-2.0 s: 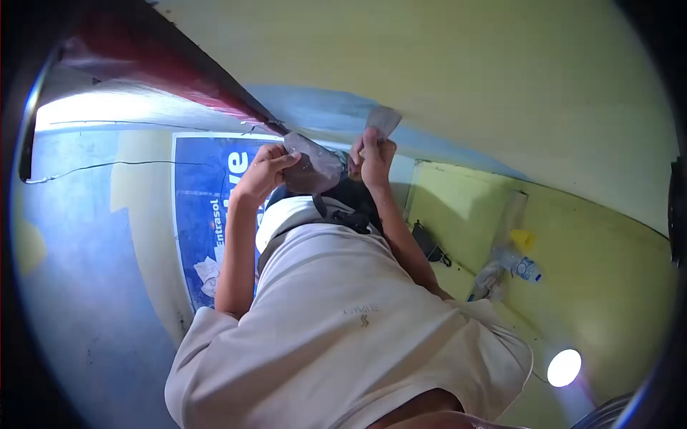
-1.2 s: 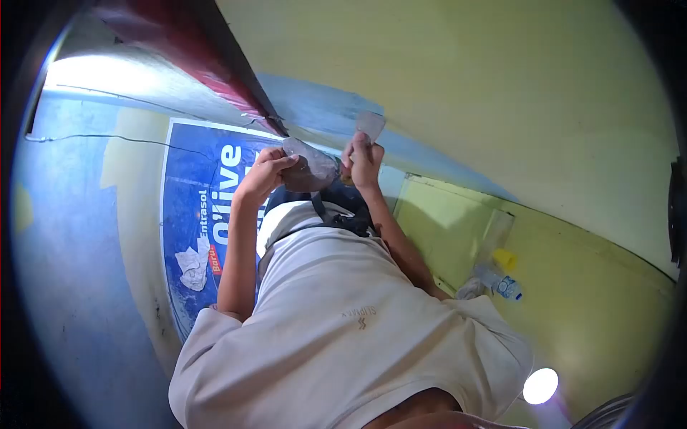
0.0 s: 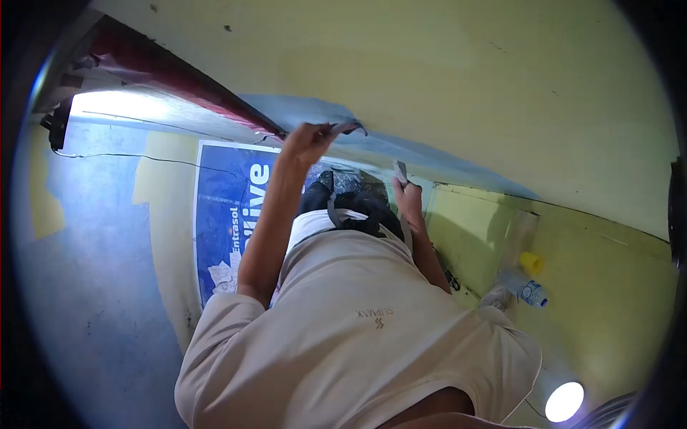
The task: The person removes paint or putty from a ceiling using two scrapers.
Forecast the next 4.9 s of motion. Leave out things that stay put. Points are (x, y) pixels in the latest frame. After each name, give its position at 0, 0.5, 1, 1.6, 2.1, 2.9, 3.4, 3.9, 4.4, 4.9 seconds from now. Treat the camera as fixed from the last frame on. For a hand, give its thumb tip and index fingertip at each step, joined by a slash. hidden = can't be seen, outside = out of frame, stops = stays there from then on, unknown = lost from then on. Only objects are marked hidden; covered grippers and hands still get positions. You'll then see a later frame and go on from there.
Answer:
metal scraper with yellow handle: (403, 179) (392, 176) (367, 173) (388, 161) (388, 159) (386, 156) (385, 156) stops
gray-brown sandpaper sheet: (346, 128) (325, 130) (315, 143) (334, 143) (333, 152) (328, 164) (334, 170) (328, 170) stops
left hand: (325, 122)/(333, 119) (308, 130)/(315, 127) (300, 139)/(307, 135) (321, 133)/(326, 135) (323, 139)/(329, 138) (317, 154)/(323, 154) (324, 159)/(330, 159) (319, 161)/(327, 159) stops
right hand: (394, 178)/(398, 183) (384, 177)/(389, 181) (364, 173)/(369, 184) (384, 159)/(377, 170) (385, 159)/(374, 171) (383, 154)/(372, 167) (380, 156)/(370, 170) (378, 155)/(368, 169) stops

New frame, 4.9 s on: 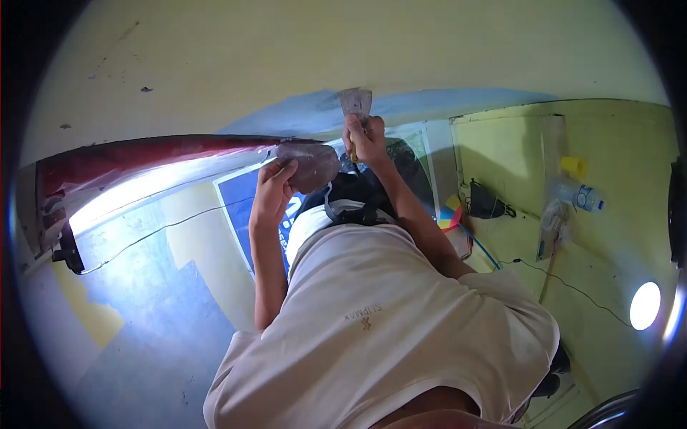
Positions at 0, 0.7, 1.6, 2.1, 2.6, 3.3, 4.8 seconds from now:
gray-brown sandpaper sheet: (308, 167) (307, 162) (304, 156) (307, 151) (304, 158) (303, 159) (305, 165)
left hand: (294, 162)/(301, 156) (293, 155)/(302, 152) (289, 151)/(300, 148) (295, 144)/(303, 149) (291, 154)/(299, 154) (291, 155)/(300, 154) (294, 160)/(301, 161)

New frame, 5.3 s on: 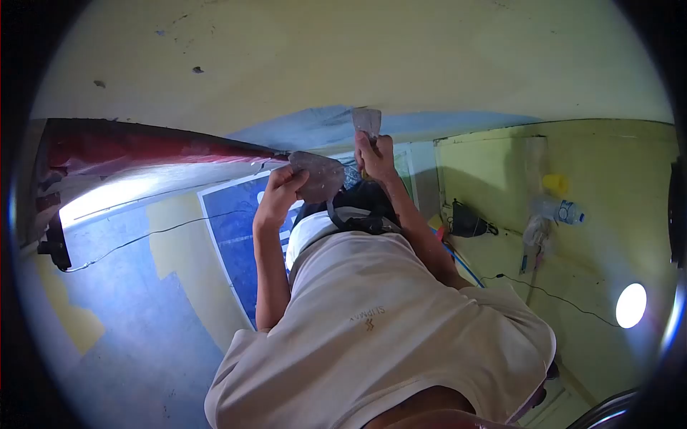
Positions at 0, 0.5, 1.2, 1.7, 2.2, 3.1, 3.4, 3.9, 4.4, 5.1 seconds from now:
metal scraper with yellow handle: (366, 134) (365, 132) (363, 133) (364, 133) (363, 131) (361, 131) (353, 133) stops
right hand: (358, 135)/(362, 160) (354, 133)/(355, 156) (354, 133)/(355, 156) (355, 133)/(358, 158) (354, 134)/(356, 159) (351, 130)/(354, 156) (343, 135)/(348, 159) (340, 136)/(344, 160) (342, 131)/(347, 159) (347, 133)/(350, 159)

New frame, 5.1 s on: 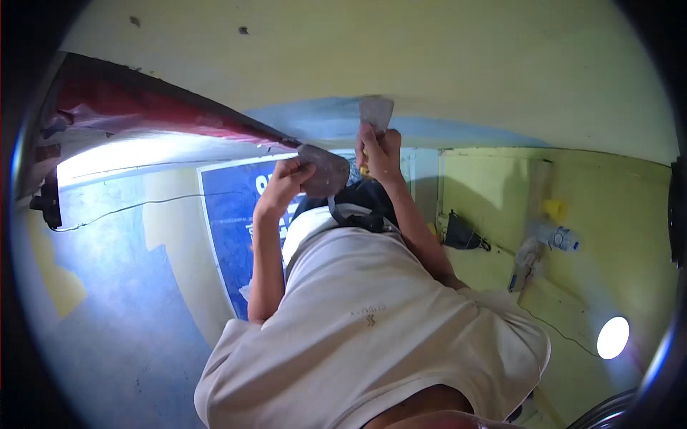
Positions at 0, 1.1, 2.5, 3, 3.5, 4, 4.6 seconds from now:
metal scraper with yellow handle: (372, 125) (361, 127) (366, 129) (418, 166) (416, 161) (456, 157) (456, 150)
gray-brown sandpaper sheet: (323, 171) (319, 172) (319, 158) (338, 106) (314, 141) (419, 177) (418, 177)
left hand: (312, 165)/(318, 166) (308, 166)/(313, 169) (309, 150)/(317, 147) (299, 113)/(319, 100) (291, 137)/(304, 123) (412, 165)/(408, 125) (580, 311)/(571, 308)
right hand: (365, 127)/(363, 153) (352, 128)/(355, 155) (359, 133)/(363, 158) (411, 166)/(409, 186) (408, 162)/(406, 177) (439, 167)/(434, 169) (437, 162)/(433, 161)

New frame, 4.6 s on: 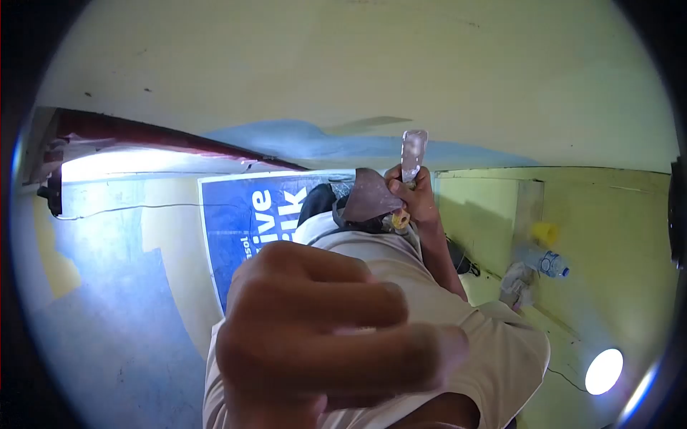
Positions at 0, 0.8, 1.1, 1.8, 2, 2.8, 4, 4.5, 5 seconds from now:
metal scraper with yellow handle: (411, 169) (351, 161) (328, 148) (318, 146) (322, 146) stops
gray-brown sandpaper sheet: (370, 196) (315, 185) (296, 180) (289, 185) (291, 188) (296, 185) (292, 180) (296, 182) (296, 186)
left hand: (442, 356)/(439, 348) (314, 184)/(312, 181) (290, 183)/(294, 176) (287, 183)/(290, 177) (292, 182)/(294, 179) (296, 181)/(294, 180) (292, 178)/(295, 174) (295, 181)/(299, 176) (298, 182)/(298, 178)
right hand: (390, 182)/(388, 181) (345, 163)/(338, 164) (322, 150)/(318, 159) (313, 149)/(307, 161) (318, 149)/(312, 164) (316, 150)/(311, 169) (312, 151)/(310, 173) (313, 149)/(311, 171) (319, 150)/(315, 172)

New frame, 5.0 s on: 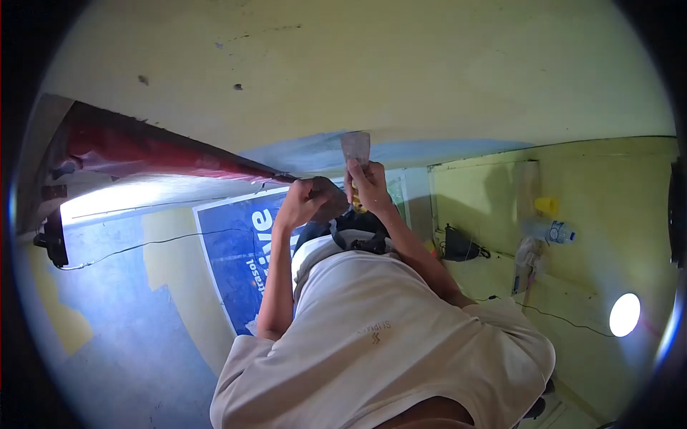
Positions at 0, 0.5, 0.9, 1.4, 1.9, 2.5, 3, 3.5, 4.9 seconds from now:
metal scraper with yellow handle: (356, 159) (366, 169) (383, 170) (393, 180) (377, 165) stops
gray-brown sandpaper sheet: (328, 199) (329, 200) (348, 194) (363, 191) (334, 209) (337, 198) (334, 194) (329, 191) (323, 188)
left hand: (330, 196)/(328, 192) (329, 195)/(326, 191) (335, 180)/(342, 181) (346, 181)/(355, 178) (323, 196)/(326, 200) (338, 195)/(336, 188) (337, 196)/(336, 188) (334, 192)/(334, 184) (328, 189)/(325, 178)
right hand: (352, 162)/(348, 183) (360, 173)/(363, 187) (380, 171)/(375, 183) (396, 179)/(388, 194) (378, 164)/(371, 180) stops

